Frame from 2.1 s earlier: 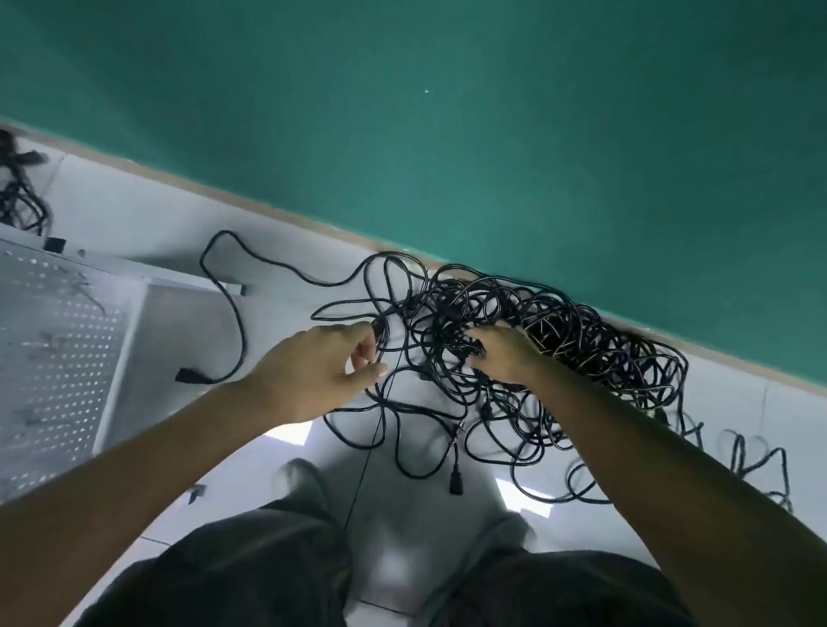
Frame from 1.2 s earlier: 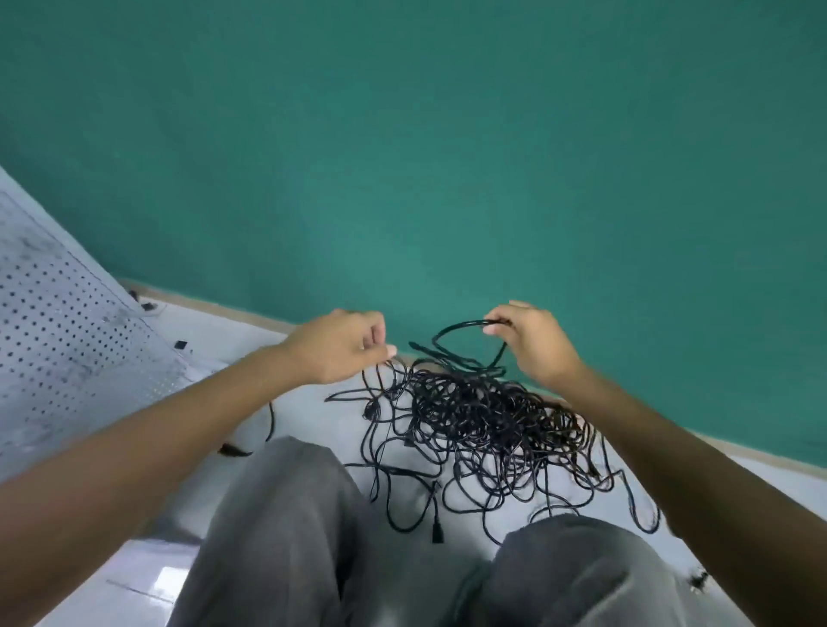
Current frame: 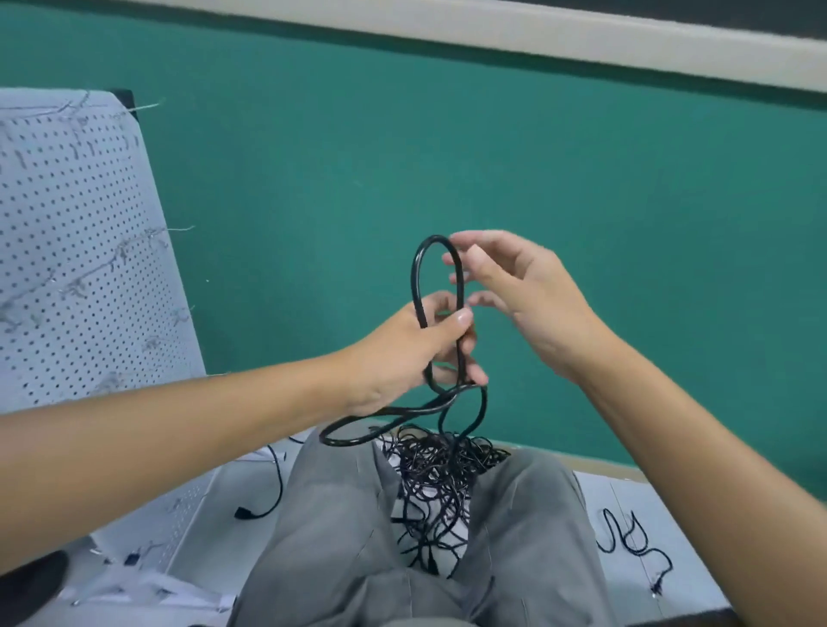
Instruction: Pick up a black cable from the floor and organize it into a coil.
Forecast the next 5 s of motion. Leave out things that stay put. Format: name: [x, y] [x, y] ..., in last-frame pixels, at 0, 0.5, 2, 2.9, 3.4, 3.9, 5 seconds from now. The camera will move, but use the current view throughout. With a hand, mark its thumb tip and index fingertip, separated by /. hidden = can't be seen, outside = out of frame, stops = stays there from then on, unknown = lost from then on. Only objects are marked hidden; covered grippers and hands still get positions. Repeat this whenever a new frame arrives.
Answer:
black power cable: [446, 388] [458, 353] [472, 296] [441, 341] [438, 336] [455, 345] [460, 350]
left hand: [467, 311]/[474, 324] [466, 280]/[462, 289] [475, 260]/[481, 279] [446, 306]/[453, 316] [430, 316]/[451, 336] [452, 349]/[461, 355] [451, 344]/[470, 373]
right hand: [468, 252]/[453, 247] [487, 338]/[473, 366] [463, 347]/[452, 347] [440, 329]/[430, 342] [436, 336]/[430, 336] [484, 317]/[460, 336] [459, 332]/[451, 333]

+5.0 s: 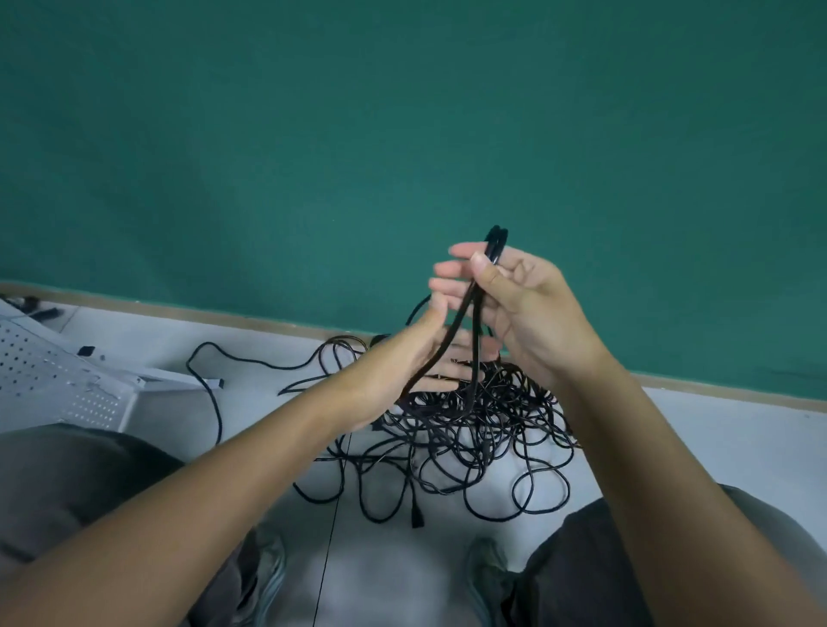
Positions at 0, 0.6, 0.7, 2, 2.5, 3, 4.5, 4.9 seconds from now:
black power cable: [473, 300] [399, 297] [398, 304] [394, 321] [458, 328] [417, 310] [493, 322] [471, 282]
left hand: [452, 295]/[490, 342] [408, 262]/[430, 270] [403, 263]/[426, 274] [400, 251]/[421, 266] [455, 303]/[481, 360] [432, 275]/[457, 290] [456, 348]/[466, 345] [428, 309]/[441, 306]
right hand: [473, 259]/[451, 257] [401, 351]/[377, 364] [400, 376]/[389, 374] [379, 373]/[363, 364] [480, 279]/[463, 270] [494, 288]/[407, 320] [517, 264]/[496, 282] [495, 284]/[522, 259]

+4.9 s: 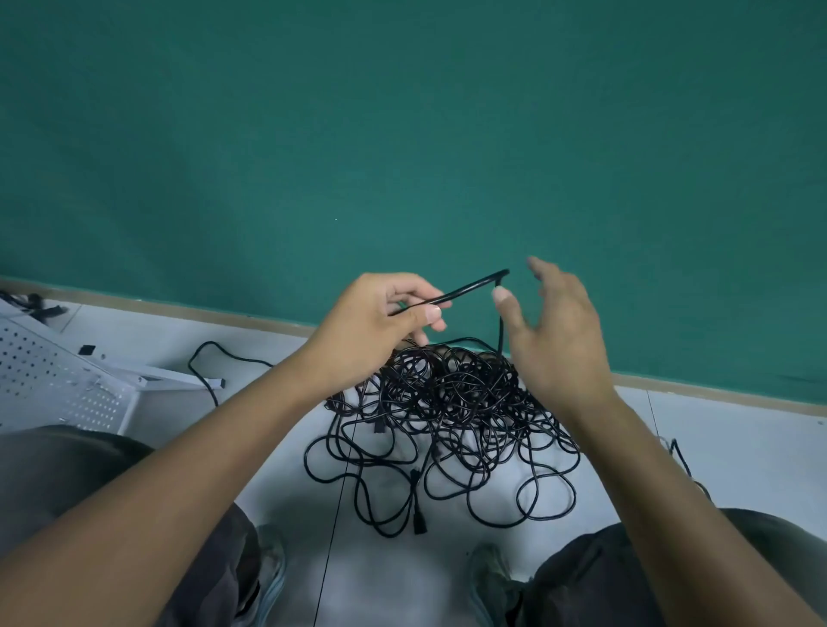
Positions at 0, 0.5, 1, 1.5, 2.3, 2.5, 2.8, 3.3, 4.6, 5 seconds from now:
black power cable: [476, 284] [471, 266] [486, 213] [477, 222] [398, 270] [364, 278] [335, 288] [376, 311] [434, 311] [436, 334]
left hand: [431, 312]/[444, 309] [425, 302]/[430, 299] [420, 273]/[438, 275] [387, 226]/[420, 218] [396, 239]/[429, 242] [346, 195]/[367, 225] [265, 176]/[330, 222] [381, 238]/[394, 285] [466, 335]/[461, 335] [471, 350]/[481, 343]
right hand: [500, 286]/[528, 260] [516, 274]/[510, 277] [537, 273]/[536, 288] [484, 292]/[474, 308] [421, 324]/[412, 363] [407, 340]/[398, 382] [389, 390]/[389, 410] [433, 331]/[426, 347] [455, 298]/[457, 323] [467, 271]/[467, 279]

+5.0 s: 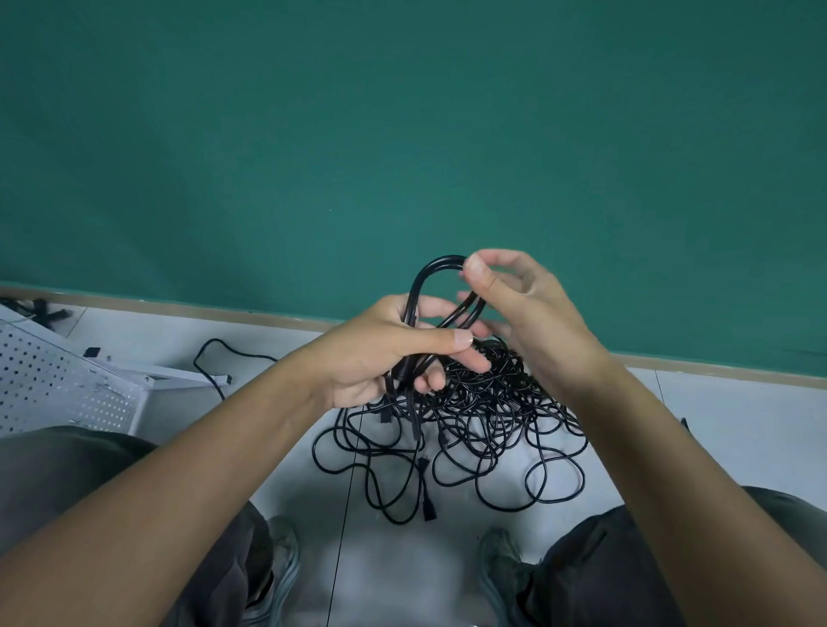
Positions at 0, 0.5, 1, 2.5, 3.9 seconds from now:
black power cable: [433, 323] [443, 362] [444, 347] [327, 246] [404, 275]
left hand: [469, 339]/[479, 330] [495, 363]/[509, 379] [498, 363]/[475, 389] [345, 231]/[350, 265] [445, 286]/[440, 295]
right hand: [461, 257]/[464, 265] [475, 257]/[441, 269] [475, 251]/[444, 296] [435, 356]/[412, 347] [451, 302]/[451, 304]

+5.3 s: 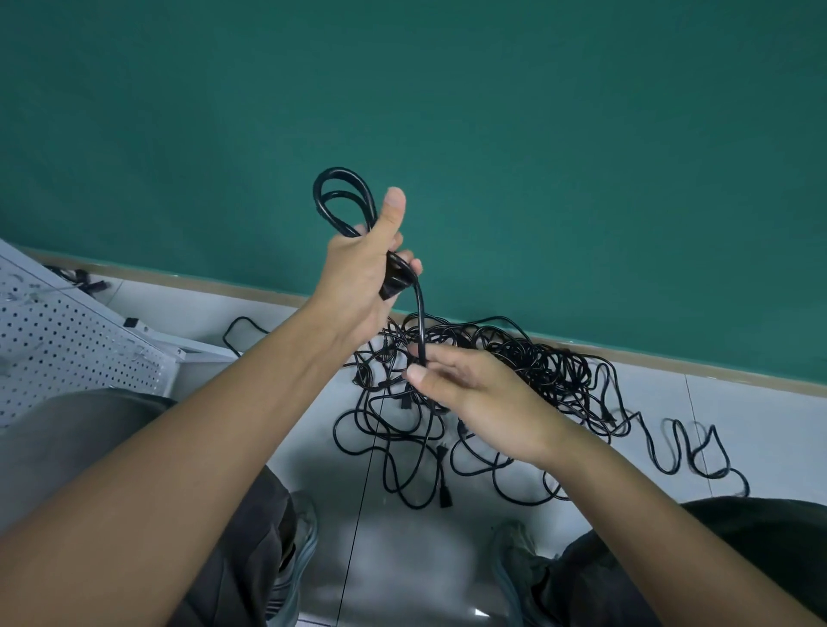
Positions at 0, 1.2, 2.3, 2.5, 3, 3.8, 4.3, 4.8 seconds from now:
black power cable: [385, 259] [459, 289] [468, 295] [470, 305] [437, 279] [402, 253] [452, 291] [457, 284]
left hand: [401, 190]/[383, 232] [509, 294]/[490, 307] [511, 305]/[504, 319] [511, 314]/[518, 330] [471, 240]/[467, 267] [441, 233]/[423, 259] [478, 248]/[475, 314] [503, 286]/[509, 303]
right hand: [407, 370]/[401, 373] [474, 305]/[501, 296] [511, 275]/[516, 283] [504, 269]/[514, 282] [519, 259]/[446, 307] [440, 360]/[426, 347] [467, 313]/[496, 295] [501, 286]/[506, 287]

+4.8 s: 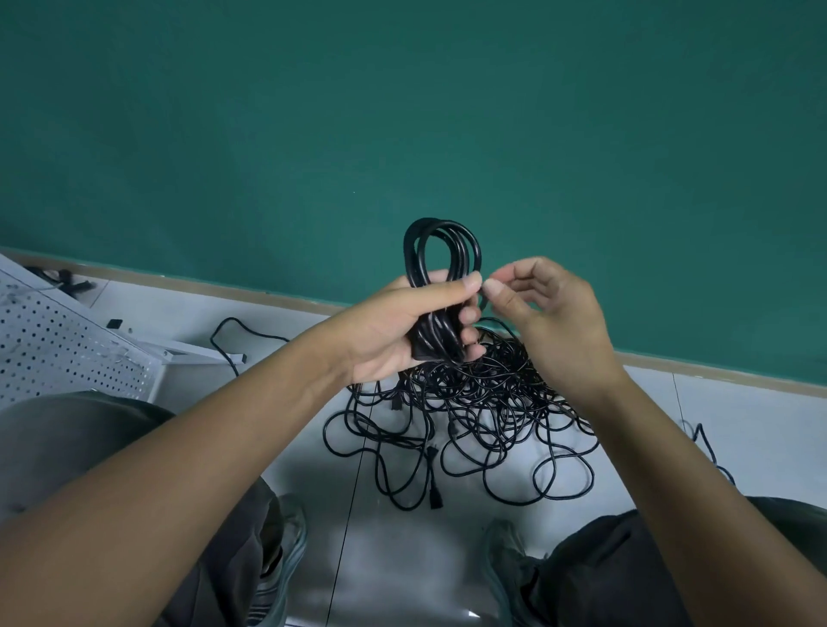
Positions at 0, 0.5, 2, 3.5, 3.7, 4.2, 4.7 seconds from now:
black power cable: [441, 284] [427, 273] [389, 261] [439, 286] [436, 272] [428, 283] [453, 297]
left hand: [486, 287]/[492, 303] [465, 252]/[459, 289] [409, 235]/[411, 254] [489, 288]/[492, 311] [484, 284]/[480, 291] [459, 302]/[462, 304] [496, 333]/[485, 335]
right hand: [486, 286]/[491, 287] [490, 294]/[497, 298] [470, 277]/[412, 305] [464, 297]/[481, 288] [479, 300]/[470, 294] [492, 287]/[493, 288] [506, 259]/[509, 257]

